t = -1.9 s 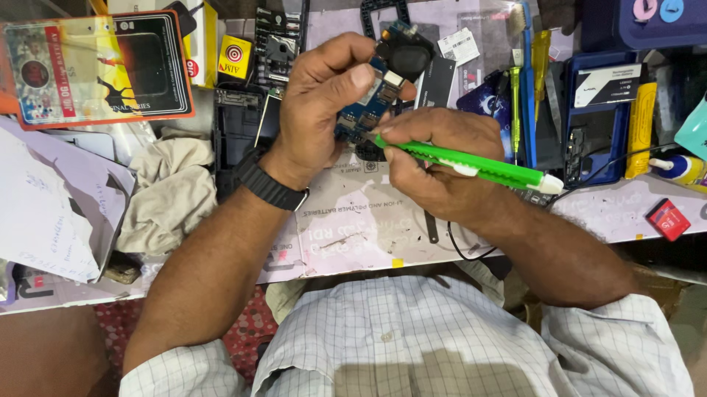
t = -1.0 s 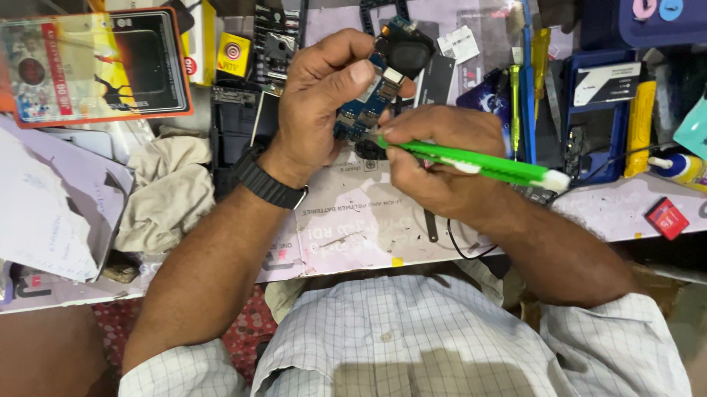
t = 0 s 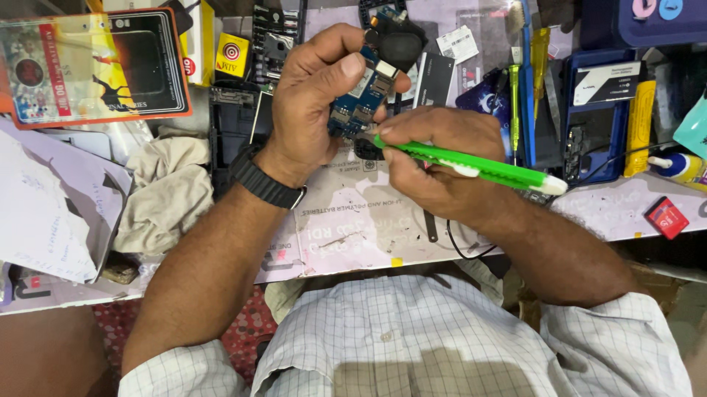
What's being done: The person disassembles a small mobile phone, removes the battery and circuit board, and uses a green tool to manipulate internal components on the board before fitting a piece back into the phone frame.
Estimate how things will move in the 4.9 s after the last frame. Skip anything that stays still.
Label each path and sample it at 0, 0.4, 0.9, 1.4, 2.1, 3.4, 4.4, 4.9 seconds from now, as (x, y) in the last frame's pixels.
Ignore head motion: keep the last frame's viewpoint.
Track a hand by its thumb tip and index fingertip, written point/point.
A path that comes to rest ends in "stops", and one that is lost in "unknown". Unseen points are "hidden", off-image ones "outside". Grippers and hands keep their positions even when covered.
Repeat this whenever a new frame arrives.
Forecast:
green utility knife: (468, 163) (463, 162) (467, 161) (464, 164) (464, 167) (456, 172) (459, 176) (453, 174)
left hand: (354, 55)/(383, 56) (354, 57)/(382, 58) (352, 56)/(380, 57) (351, 53)/(378, 56) (341, 52)/(372, 55) (336, 45)/(369, 50) (338, 60)/(369, 65) (343, 64)/(375, 64)

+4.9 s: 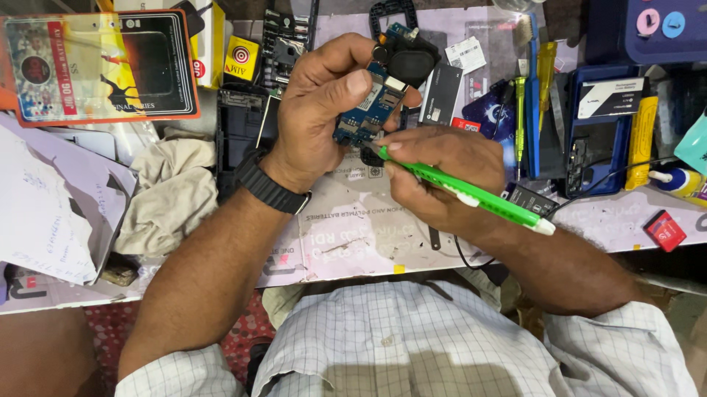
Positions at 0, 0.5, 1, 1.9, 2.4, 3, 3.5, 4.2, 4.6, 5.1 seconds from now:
blue phone circuit board with speaker: (383, 90) (383, 90) (385, 90) (385, 88) (385, 89) (389, 88) (382, 83) (366, 70) stops
green utility knife: (464, 190) (465, 185) (469, 182) (466, 176) (468, 176) (465, 175) (465, 174) (456, 200) (457, 199) (445, 195)
left hand: (358, 77)/(388, 77) (361, 76)/(390, 72) (367, 74)/(391, 75) (369, 74)/(390, 78) (369, 74)/(391, 77) (373, 74)/(391, 77) (366, 67)/(391, 68) (343, 47)/(370, 52) (347, 50)/(377, 55) (346, 50)/(376, 55)
right hand: (390, 162)/(403, 152) (390, 160)/(402, 146) (389, 156)/(399, 143) (388, 155)/(398, 142) (387, 154)/(397, 141) (388, 155)/(397, 139) (388, 157)/(396, 143) (383, 165)/(393, 157) (385, 164)/(392, 155) (377, 158)/(380, 153)

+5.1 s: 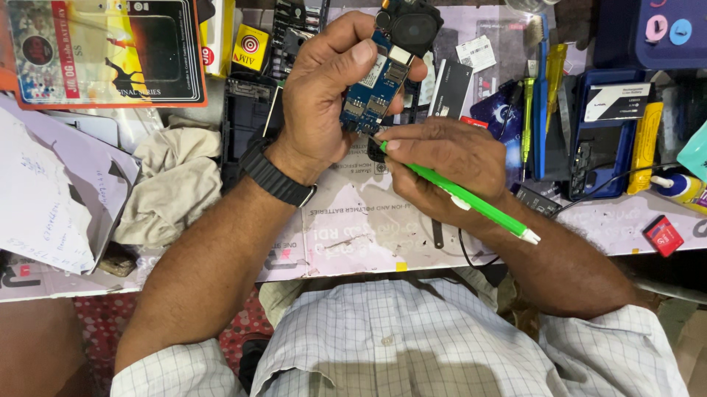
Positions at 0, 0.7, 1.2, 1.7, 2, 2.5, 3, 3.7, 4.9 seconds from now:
green utility knife: (456, 191) (459, 187) (457, 182) (457, 184) (456, 181) (471, 183) (457, 179) (466, 174) (503, 171)
left hand: (363, 42)/(392, 49) (364, 40)/(391, 48) (365, 40)/(395, 46) (369, 40)/(399, 40) (371, 40)/(401, 40) (357, 29)/(385, 36) (369, 38)/(399, 42) (370, 39)/(399, 40) (362, 35)/(388, 42)
right hand: (388, 153)/(394, 146) (395, 158)/(399, 143) (389, 160)/(402, 147) (392, 156)/(402, 147) (392, 157)/(404, 146) (404, 156)/(416, 144) (391, 155)/(404, 142) (394, 157)/(407, 140) (429, 141)/(442, 132)

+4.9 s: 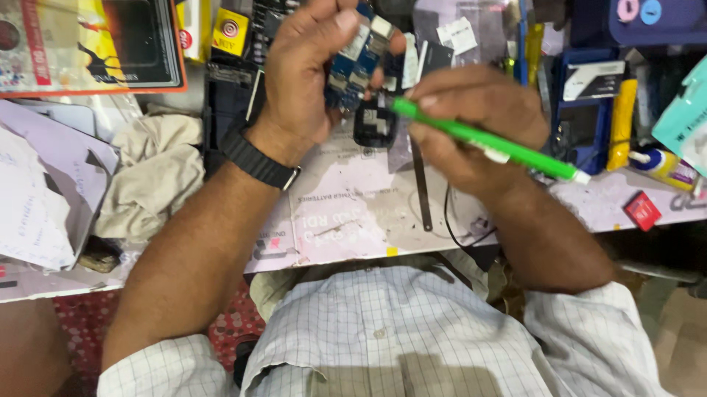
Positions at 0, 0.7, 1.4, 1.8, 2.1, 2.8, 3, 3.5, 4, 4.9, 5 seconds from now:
blue phone circuit board with speaker: (366, 42) (358, 51) (351, 60) (363, 58) (362, 48) (378, 71) (374, 71) (366, 65) (370, 64) (378, 67) (380, 69)
green utility knife: (486, 141) (352, 164) (317, 173) stops
black and white phone battery: (434, 64) (434, 64) (434, 64) (437, 74) (449, 89) (436, 60) (417, 56) (395, 42) (397, 41) (386, 78) (387, 78)
right hand: (413, 113)/(426, 101) (349, 209)/(358, 148) (476, 139)/(488, 108) (442, 120)/(448, 60) (452, 113)/(454, 83) (466, 66)/(475, 13) (445, 63)/(457, 21) (392, 118)/(419, 39) (409, 111)/(426, 37) (402, 122)/(409, 59) (404, 124)/(411, 59)

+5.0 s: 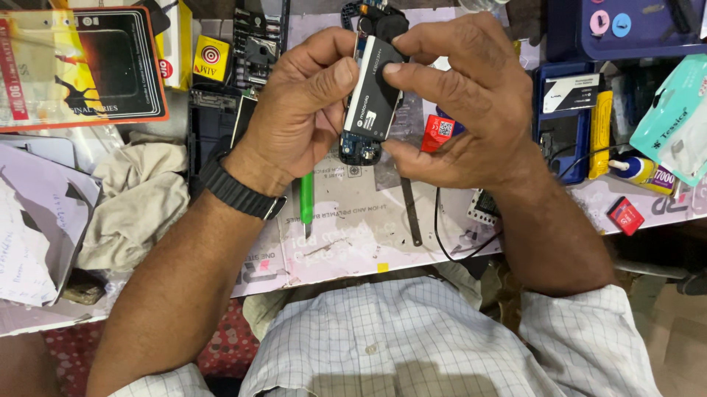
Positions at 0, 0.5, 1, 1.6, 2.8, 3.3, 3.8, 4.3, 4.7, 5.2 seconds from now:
left hand: (350, 63)/(367, 55) (349, 65)/(367, 57) (346, 68)/(365, 56) (350, 65)/(367, 57) (349, 66)/(366, 59) (347, 74)/(362, 60) (348, 78)/(362, 55) (339, 63)/(371, 56) (337, 61)/(373, 56) (345, 65)/(363, 65)
right hand: (392, 134)/(395, 73) (392, 136)/(395, 74) (397, 140)/(395, 80) (400, 138)/(397, 83) (393, 143)/(394, 89) (391, 149)/(391, 88) (387, 140)/(401, 83) (384, 120)/(437, 69) (384, 109)/(442, 68) (389, 123)/(419, 69)

